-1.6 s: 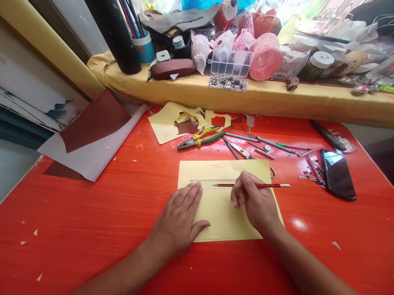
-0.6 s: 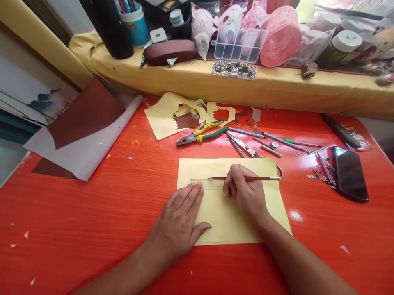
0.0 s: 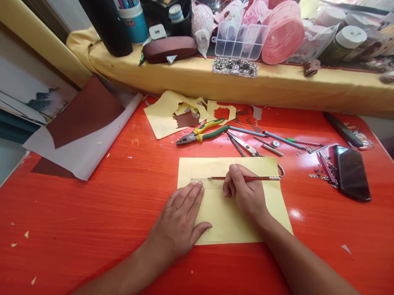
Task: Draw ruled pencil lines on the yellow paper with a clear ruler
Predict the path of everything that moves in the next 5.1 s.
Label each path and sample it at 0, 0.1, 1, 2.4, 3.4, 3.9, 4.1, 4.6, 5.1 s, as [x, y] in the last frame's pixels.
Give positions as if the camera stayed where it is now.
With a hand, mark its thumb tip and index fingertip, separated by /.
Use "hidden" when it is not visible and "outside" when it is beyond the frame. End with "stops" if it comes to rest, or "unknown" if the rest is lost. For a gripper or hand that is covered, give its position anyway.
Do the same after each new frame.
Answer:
red pencil: [244, 178] [244, 178] [244, 178] [245, 177] [286, 225] [273, 253] [245, 238] [228, 261] [231, 236]
clear ruler: [218, 184] [218, 184] [218, 184] [218, 184] [227, 231] [221, 229] [217, 220] [208, 241] [209, 226]
yellow paper sheets: [229, 202] [229, 202] [229, 202] [229, 202] [229, 202] [225, 191] [222, 194] [202, 232] [193, 205]
right hand: [230, 163]/[229, 188] [230, 163]/[229, 188] [230, 163]/[228, 188] [231, 162]/[229, 187] [295, 206]/[268, 218] [255, 247]/[242, 238] [232, 238]/[227, 226] [221, 258]/[209, 253] [228, 234]/[213, 227]

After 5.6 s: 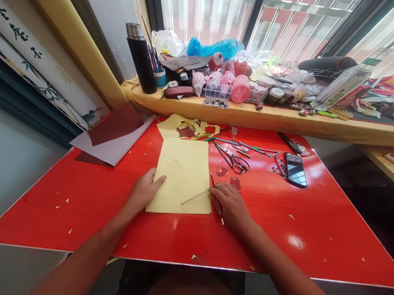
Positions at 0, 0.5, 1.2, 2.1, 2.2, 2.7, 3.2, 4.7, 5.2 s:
red pencil: [217, 199] [208, 204] [205, 189] [210, 173] stops
clear ruler: [199, 200] [192, 196] [188, 195] [187, 193] stops
left hand: [169, 176]/[165, 174] [162, 180]/[161, 168] [181, 211]/[186, 197] [173, 209]/[178, 192] [173, 209]/[178, 192] [173, 207]/[177, 191] stops
right hand: [217, 195]/[207, 191] [203, 199]/[198, 197] [197, 185]/[194, 183] [200, 169]/[197, 173] [200, 168]/[197, 172] stops

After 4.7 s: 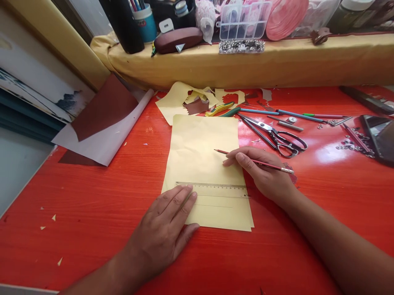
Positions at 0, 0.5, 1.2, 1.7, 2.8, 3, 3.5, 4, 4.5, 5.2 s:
left hand: [193, 219]/[198, 194] [193, 218]/[198, 194] [193, 218]/[199, 195] [192, 217]/[201, 193] [203, 217]/[210, 193] stops

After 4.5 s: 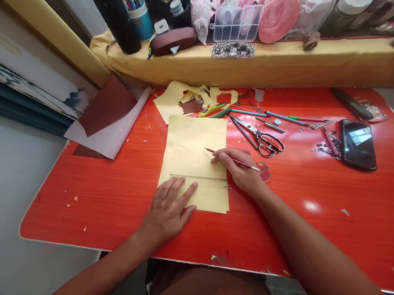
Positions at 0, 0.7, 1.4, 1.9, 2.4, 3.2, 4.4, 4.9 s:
red pencil: [231, 159] [232, 160] [232, 159] [231, 159] [231, 159] [235, 158] [196, 171] [196, 171]
right hand: [219, 153]/[214, 159] [218, 154]/[214, 160] [218, 153]/[214, 159] [218, 154]/[214, 160] [218, 153]/[214, 160] [221, 151]/[216, 156] [180, 165]/[182, 178] [179, 165]/[182, 178]

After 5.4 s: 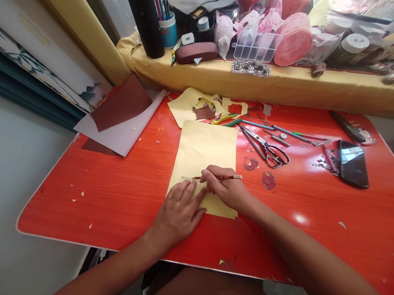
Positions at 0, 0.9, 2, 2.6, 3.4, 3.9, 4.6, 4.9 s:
red pencil: [217, 177] [257, 182] [263, 186] [256, 184] [243, 185] [247, 186] [283, 178] [272, 171]
clear ruler: [201, 184] [201, 184] [201, 184] [201, 184] [210, 191] [239, 221] stops
yellow paper sheets: [205, 162] [205, 162] [205, 162] [205, 162] [205, 162] [203, 170] [199, 179] [201, 180]
left hand: [202, 206]/[207, 187] [201, 204]/[208, 188] [201, 204]/[208, 187] [201, 205]/[208, 188] [186, 178]/[184, 159] [191, 151]/[184, 129] [201, 144]/[197, 143] [214, 148]/[209, 150]
right hand: [201, 170]/[204, 184] [243, 172]/[238, 188] [248, 175]/[243, 190] [242, 174]/[237, 188] [235, 184]/[228, 179] [239, 184]/[231, 178] [274, 169]/[265, 160] [260, 170]/[260, 157]

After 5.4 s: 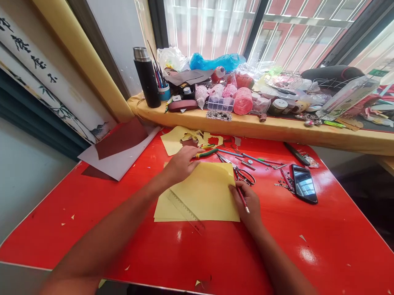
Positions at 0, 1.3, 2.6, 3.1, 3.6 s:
red pencil: [241, 194] [253, 197] [232, 195] [236, 196] [237, 196]
clear ruler: [185, 211] [202, 219] [193, 207] [193, 207] hidden
yellow paper sheets: [199, 192] [210, 193] [207, 184] stops
black thermos with steel rim: [147, 78] [147, 78] [145, 80] [151, 123] [204, 223]
left hand: [199, 162]/[204, 155] [181, 215]/[187, 203] [158, 84]/[146, 79] [168, 130]/[154, 118] [201, 229]/[195, 186]
right hand: [230, 186]/[231, 190] [242, 189]/[241, 191] [222, 191]/[218, 192] [227, 187]/[222, 190] [227, 188]/[223, 190]

